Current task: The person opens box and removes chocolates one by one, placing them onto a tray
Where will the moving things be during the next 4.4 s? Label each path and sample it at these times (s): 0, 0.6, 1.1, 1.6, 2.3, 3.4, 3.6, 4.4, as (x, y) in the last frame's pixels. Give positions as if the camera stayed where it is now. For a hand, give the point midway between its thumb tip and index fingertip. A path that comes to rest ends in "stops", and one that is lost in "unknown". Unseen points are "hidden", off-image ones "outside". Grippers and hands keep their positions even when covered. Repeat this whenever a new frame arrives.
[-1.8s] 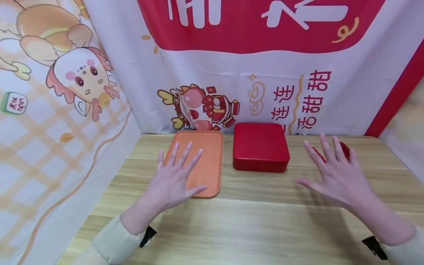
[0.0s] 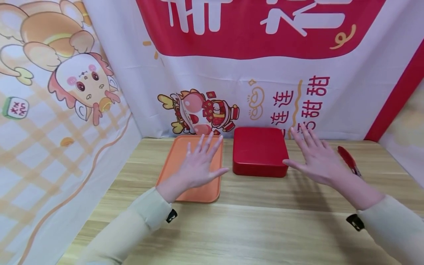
left hand: (223, 152) (228, 149) (231, 149) (235, 150) (238, 153) stops
right hand: (284, 146) (282, 148) (281, 148) (276, 151) stops

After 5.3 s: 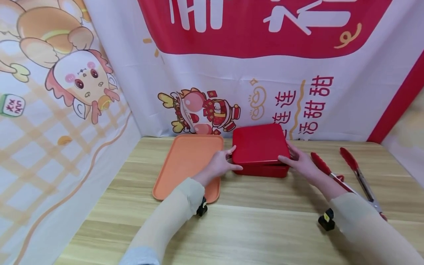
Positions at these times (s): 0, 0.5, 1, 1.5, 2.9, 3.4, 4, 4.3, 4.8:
red square box lid: (260, 144) (260, 143) (260, 141) (261, 136) (269, 170) (268, 186) (267, 196) (268, 199) (267, 204)
left hand: (237, 155) (236, 154) (235, 152) (233, 144) (234, 170) (231, 181) (231, 191) (231, 194) (231, 198)
right hand: (279, 147) (280, 144) (279, 142) (282, 142) (293, 167) (292, 182) (290, 192) (291, 196) (289, 200)

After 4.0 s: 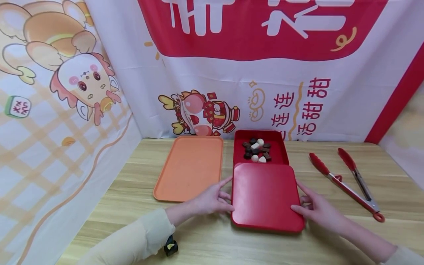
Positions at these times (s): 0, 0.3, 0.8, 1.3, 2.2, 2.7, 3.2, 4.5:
red square box lid: (266, 196) (267, 199) (267, 203) stops
left hand: (230, 191) (231, 194) (231, 198) (232, 199) (232, 198) (231, 189) (228, 159) (234, 154)
right hand: (288, 192) (289, 195) (288, 199) (287, 200) (286, 203) (290, 199) (298, 185) (336, 166)

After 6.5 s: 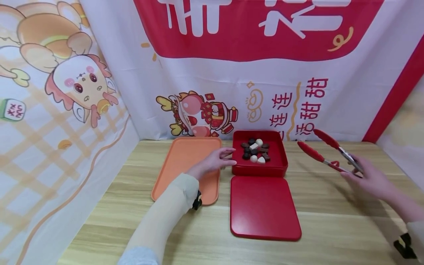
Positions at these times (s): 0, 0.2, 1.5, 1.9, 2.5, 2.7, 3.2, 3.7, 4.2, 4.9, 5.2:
red and steel tongs: (340, 159) (334, 154) (303, 144) (291, 142) (273, 148) (272, 150) (270, 151) (271, 152) (274, 147) (274, 141) (273, 139)
round dark chocolate: (246, 156) (246, 156) (246, 156) (246, 156) (246, 156) (246, 156) (246, 156) (245, 159) (247, 153) (245, 146) (244, 144)
right hand: (339, 165) (332, 158) (304, 147) (293, 142) (277, 147) (275, 148) (273, 151) (274, 151) (278, 146) (278, 142) (277, 139)

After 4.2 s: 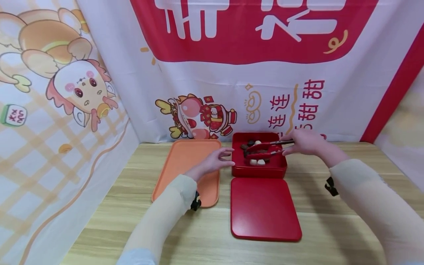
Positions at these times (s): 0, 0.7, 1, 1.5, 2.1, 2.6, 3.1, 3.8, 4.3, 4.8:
red and steel tongs: (273, 148) (273, 142) (271, 140) (259, 135) (237, 140) (221, 142) (216, 145) (221, 146) (222, 147) (216, 147)
round dark chocolate: (246, 154) (244, 147) (243, 146) (230, 140) (211, 144) (196, 146) (198, 153) (198, 153) (201, 151) (193, 151)
left hand: (231, 156) (180, 160) (167, 166) (163, 173) stops
right hand: (277, 147) (277, 143) (276, 140) (263, 135) (241, 138) (224, 142) (217, 144) (220, 146) (221, 147) (215, 148)

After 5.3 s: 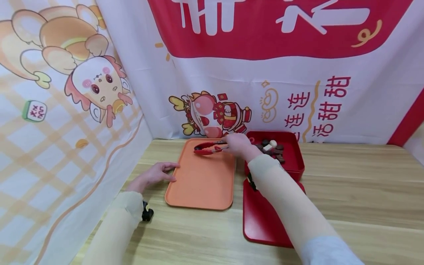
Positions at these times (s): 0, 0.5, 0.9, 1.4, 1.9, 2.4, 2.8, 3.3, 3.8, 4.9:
red and steel tongs: (220, 146) (220, 146) (221, 146) (219, 147) (219, 146) (219, 146) (220, 145) (218, 144) (235, 138) (279, 141)
right hand: (218, 147) (218, 147) (219, 147) (217, 148) (217, 147) (218, 147) (217, 147) (217, 145) (234, 138) (282, 142)

